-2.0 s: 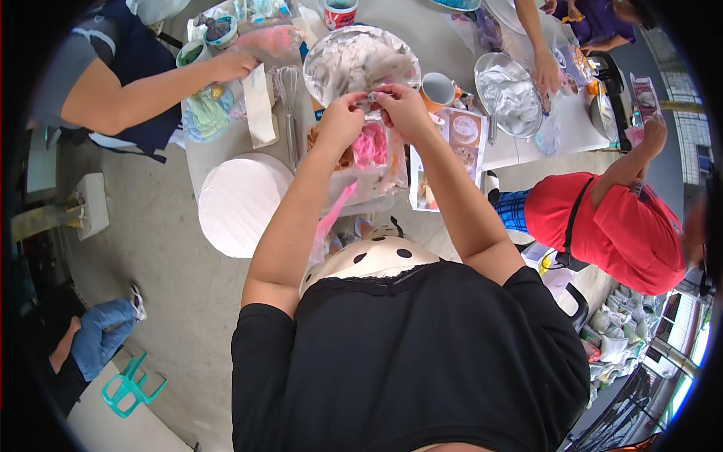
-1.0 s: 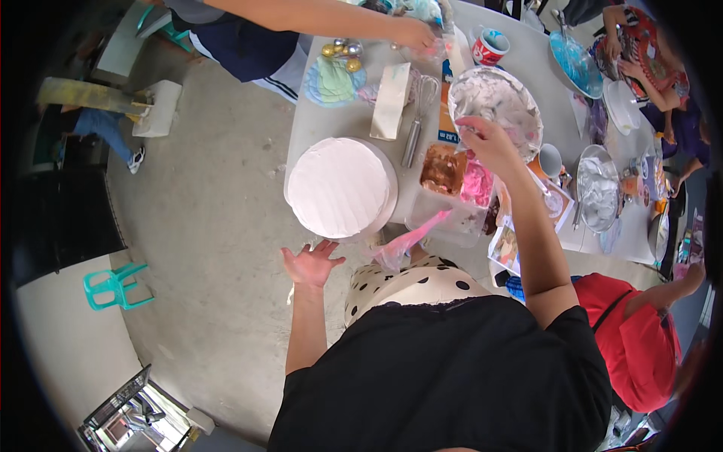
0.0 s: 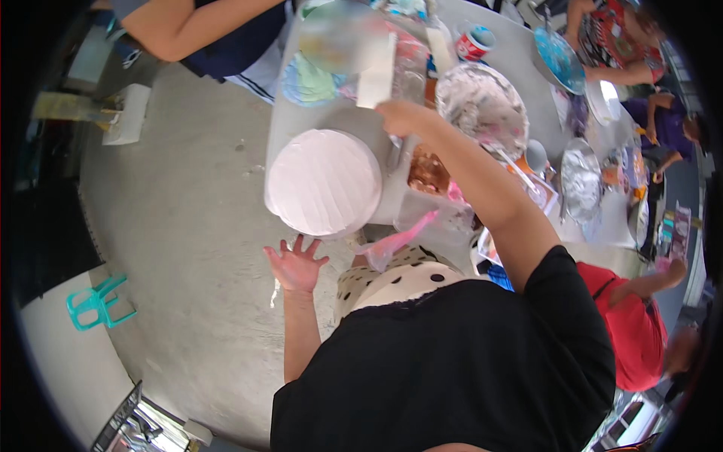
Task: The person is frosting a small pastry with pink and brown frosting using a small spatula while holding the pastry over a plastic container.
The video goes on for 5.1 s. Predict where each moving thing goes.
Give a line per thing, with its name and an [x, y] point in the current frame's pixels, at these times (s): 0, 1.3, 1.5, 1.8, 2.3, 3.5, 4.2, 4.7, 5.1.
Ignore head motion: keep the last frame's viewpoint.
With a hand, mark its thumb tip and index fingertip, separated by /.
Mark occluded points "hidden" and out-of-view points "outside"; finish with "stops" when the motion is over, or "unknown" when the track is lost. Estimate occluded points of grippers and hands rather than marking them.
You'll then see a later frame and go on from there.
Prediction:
pink frosting piping bag: [395, 241] [404, 240] [403, 240] [400, 244] [404, 234] [436, 216] [429, 239] [433, 245] [441, 229]
clear piping bag with brown residue: hidden [508, 221] [502, 217] [442, 186] [402, 162] [399, 141] stops
small white spatula: [512, 165] [512, 165] [512, 165] [512, 165] [512, 165] [512, 165] [525, 169] [527, 184] [518, 181]
left hand: [262, 248]/[285, 239] [380, 261]/[399, 235] [389, 257]/[379, 229] [398, 265]/[388, 233] [397, 250]/[393, 219] [433, 204]/[430, 182] [420, 232]/[424, 229] [426, 243]/[429, 234] [445, 206]/[441, 203]
right hand: [391, 124]/[379, 114] [507, 160]/[501, 152] [500, 156]/[495, 149] [442, 132]/[434, 118] [405, 112]/[405, 101] [455, 213]/[458, 202] [510, 167]/[511, 161] [532, 192]/[527, 188] [517, 207]/[510, 190]

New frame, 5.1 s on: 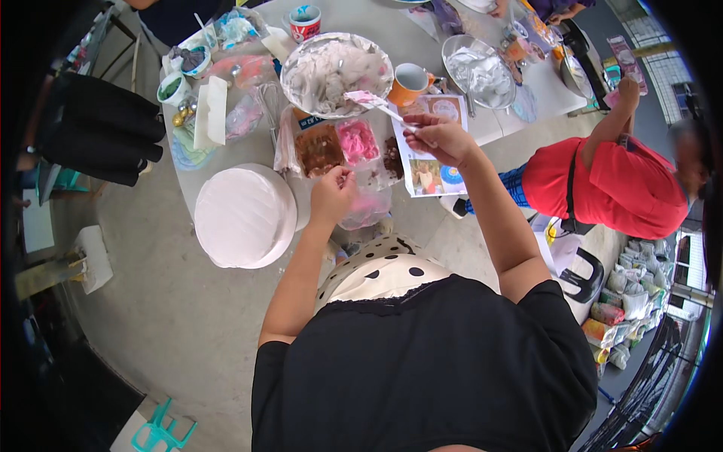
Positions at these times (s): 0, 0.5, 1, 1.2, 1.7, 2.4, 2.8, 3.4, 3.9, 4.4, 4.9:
pink frosting piping bag: [366, 198] [365, 161] [368, 142] [366, 143] [372, 140] [342, 227] [352, 222] [344, 227] stops
small white spatula: [382, 107] [389, 101] [401, 108] [415, 114] [404, 103] [386, 144] [365, 136] [370, 133] [373, 135] [370, 154] [361, 162]
left hand: [352, 175]/[349, 175] [346, 130]/[349, 136] [346, 119]/[353, 121] [344, 122]/[350, 125] [353, 118]/[360, 121] [311, 198]/[319, 202] [329, 207]/[328, 219] [325, 215]/[314, 220] [321, 215]/[310, 220] [325, 217]/[314, 222] [326, 218]/[313, 221]
right hand: [418, 133]/[406, 123] [424, 130]/[417, 117] [440, 140]/[432, 127] [453, 140]/[444, 126] [446, 132]/[435, 116] [434, 145]/[429, 141] [405, 135]/[405, 134] [416, 131]/[414, 131] [411, 133]/[409, 131] [407, 146]/[406, 147] [397, 149]/[397, 150]

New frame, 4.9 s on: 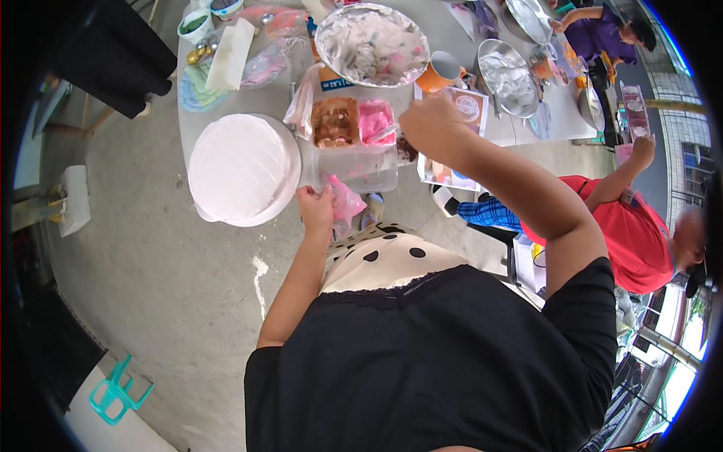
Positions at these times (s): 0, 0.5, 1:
small white spatula: [385, 132] [383, 118] [386, 108]
right hand: [423, 128]/[422, 130] [418, 117]/[416, 118] [423, 108]/[421, 107]

